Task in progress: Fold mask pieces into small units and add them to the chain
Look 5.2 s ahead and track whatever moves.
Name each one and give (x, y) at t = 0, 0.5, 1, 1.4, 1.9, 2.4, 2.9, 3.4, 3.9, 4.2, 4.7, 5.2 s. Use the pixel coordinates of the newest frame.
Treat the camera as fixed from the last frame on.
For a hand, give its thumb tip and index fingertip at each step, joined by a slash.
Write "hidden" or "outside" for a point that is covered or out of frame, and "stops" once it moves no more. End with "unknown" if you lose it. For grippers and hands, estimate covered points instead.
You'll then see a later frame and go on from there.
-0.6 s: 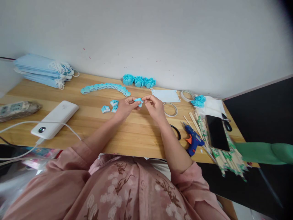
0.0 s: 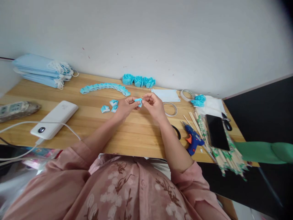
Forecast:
left hand: (143, 101)/(140, 103) (143, 101)/(141, 103) (141, 99)/(138, 102) (140, 98)/(138, 101) (140, 99)/(139, 101) (140, 100)/(139, 101) (142, 101)/(140, 101) (138, 97)/(136, 99) (139, 97)/(137, 100) (139, 98)/(137, 100) (139, 98)/(137, 99) (141, 99)/(139, 101)
right hand: (142, 101)/(143, 98) (143, 101)/(143, 95) (145, 98)/(144, 95) (142, 100)/(142, 103) (141, 100)/(142, 102) (141, 101)/(143, 103) (142, 102)/(144, 104) (142, 99)/(142, 101) (140, 101)/(141, 103) (140, 101)/(141, 104) (143, 98)/(142, 100) (141, 101)/(142, 104)

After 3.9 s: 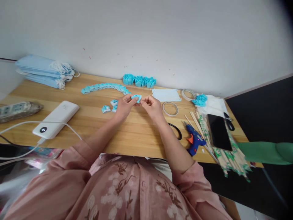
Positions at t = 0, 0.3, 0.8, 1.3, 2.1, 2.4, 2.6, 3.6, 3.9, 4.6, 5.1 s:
light blue folded mask piece: (137, 98) (137, 98) (138, 99) (139, 100) (138, 102) (137, 101) (139, 101) (138, 104) (139, 106) (137, 103) (138, 99)
left hand: (139, 97)/(137, 100) (139, 97)/(138, 100) (139, 98)/(138, 99) (142, 99)/(139, 101) (139, 97)/(137, 102) (139, 96)/(137, 100) (141, 97)/(138, 99) (140, 99)/(138, 102) (141, 99)/(139, 102) (141, 103)/(137, 107) (141, 103)/(138, 104)
right hand: (140, 101)/(141, 103) (141, 101)/(142, 103) (144, 98)/(143, 100) (141, 101)/(143, 104) (139, 103)/(142, 106) (139, 102)/(141, 105) (139, 102)/(142, 106) (142, 99)/(142, 104) (141, 103)/(143, 105) (143, 102)/(142, 101) (143, 104)/(140, 97)

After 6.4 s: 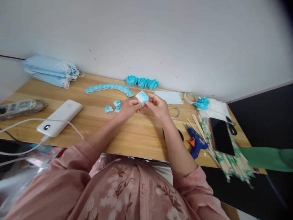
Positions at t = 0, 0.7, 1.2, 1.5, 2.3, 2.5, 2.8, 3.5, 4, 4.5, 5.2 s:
light blue folded mask piece: (142, 97) (144, 99) (143, 102) (144, 103) (143, 100) (142, 101) (141, 103) (142, 108) (141, 106) (139, 104) (139, 104)
left hand: (147, 103)/(144, 108) (140, 94)/(141, 98) (141, 99)/(139, 97) (141, 102)/(142, 101) (138, 94)/(141, 93) (141, 99)/(141, 97) (142, 102)/(141, 101) (137, 106)/(140, 108) (143, 104)/(137, 109) (142, 105)/(137, 107) (141, 105)/(138, 106)
right hand: (145, 102)/(144, 94) (146, 103)/(147, 91) (144, 105)/(143, 95) (144, 104)/(144, 94) (146, 103)/(145, 100) (146, 103)/(146, 101) (145, 104)/(145, 102) (144, 108)/(142, 106) (143, 107)/(140, 104) (142, 107)/(140, 98) (141, 107)/(138, 99)

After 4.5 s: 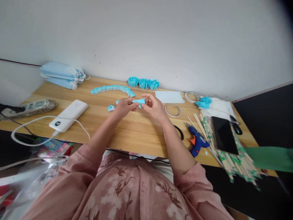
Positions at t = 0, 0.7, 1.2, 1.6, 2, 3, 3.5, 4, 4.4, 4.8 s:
left hand: (142, 104)/(138, 105) (141, 104)/(138, 104) (140, 105)/(138, 106) (140, 106)/(138, 108) (139, 105)/(136, 107) (137, 100)/(134, 104) (131, 94)/(133, 100) (138, 101)/(134, 100) (139, 101)/(135, 101) (136, 102)/(136, 102)
right hand: (141, 105)/(140, 97) (141, 105)/(138, 98) (141, 105)/(138, 97) (140, 101)/(140, 104) (138, 103)/(140, 105) (138, 103)/(140, 106) (140, 102)/(142, 105) stops

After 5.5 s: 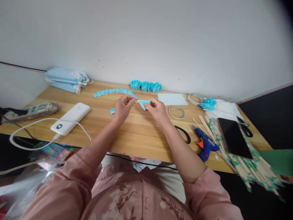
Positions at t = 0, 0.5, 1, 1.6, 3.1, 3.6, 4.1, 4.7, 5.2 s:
left hand: (136, 99)/(135, 101) (139, 103)/(137, 105) (136, 106)/(142, 105) (139, 105)/(141, 106) (140, 106)/(138, 108) (141, 106)/(139, 108) (142, 106)/(140, 110) (144, 106)/(140, 112) (143, 107)/(139, 113)
right hand: (144, 104)/(147, 108) (143, 105)/(146, 108) (144, 103)/(147, 108) (143, 104)/(146, 108) (141, 106)/(143, 109) (142, 105)/(144, 108) (142, 104)/(143, 106) (145, 103)/(143, 102) (146, 101)/(144, 103)

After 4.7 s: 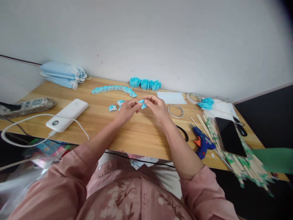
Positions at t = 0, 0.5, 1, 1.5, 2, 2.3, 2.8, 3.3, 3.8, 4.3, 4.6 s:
black-handled scissors: (180, 133) (180, 133) (180, 133) (180, 133) (180, 133) (180, 133) (173, 128) (165, 131) stops
thin white tape roll: (176, 111) (176, 111) (176, 111) (176, 111) (176, 111) (176, 111) (176, 111) (172, 111) (150, 112) (145, 113) (144, 113)
left hand: (144, 103)/(139, 110) (143, 105)/(138, 111) (141, 101)/(136, 107) (137, 101)/(135, 106) (138, 102)/(135, 107) (138, 102)/(135, 108) (139, 102)/(137, 109) (141, 103)/(138, 110) (144, 102)/(140, 108) (140, 103)/(139, 106) (138, 103)/(137, 105)
right hand: (144, 100)/(143, 99) (145, 99)/(143, 100) (144, 100)/(145, 106) (184, 79)/(183, 85) (190, 115)/(187, 115) (187, 121)/(183, 119) (170, 135)/(168, 124) (173, 116)/(171, 117) (158, 112)/(156, 113) (146, 114)/(143, 110) (149, 112)/(144, 108)

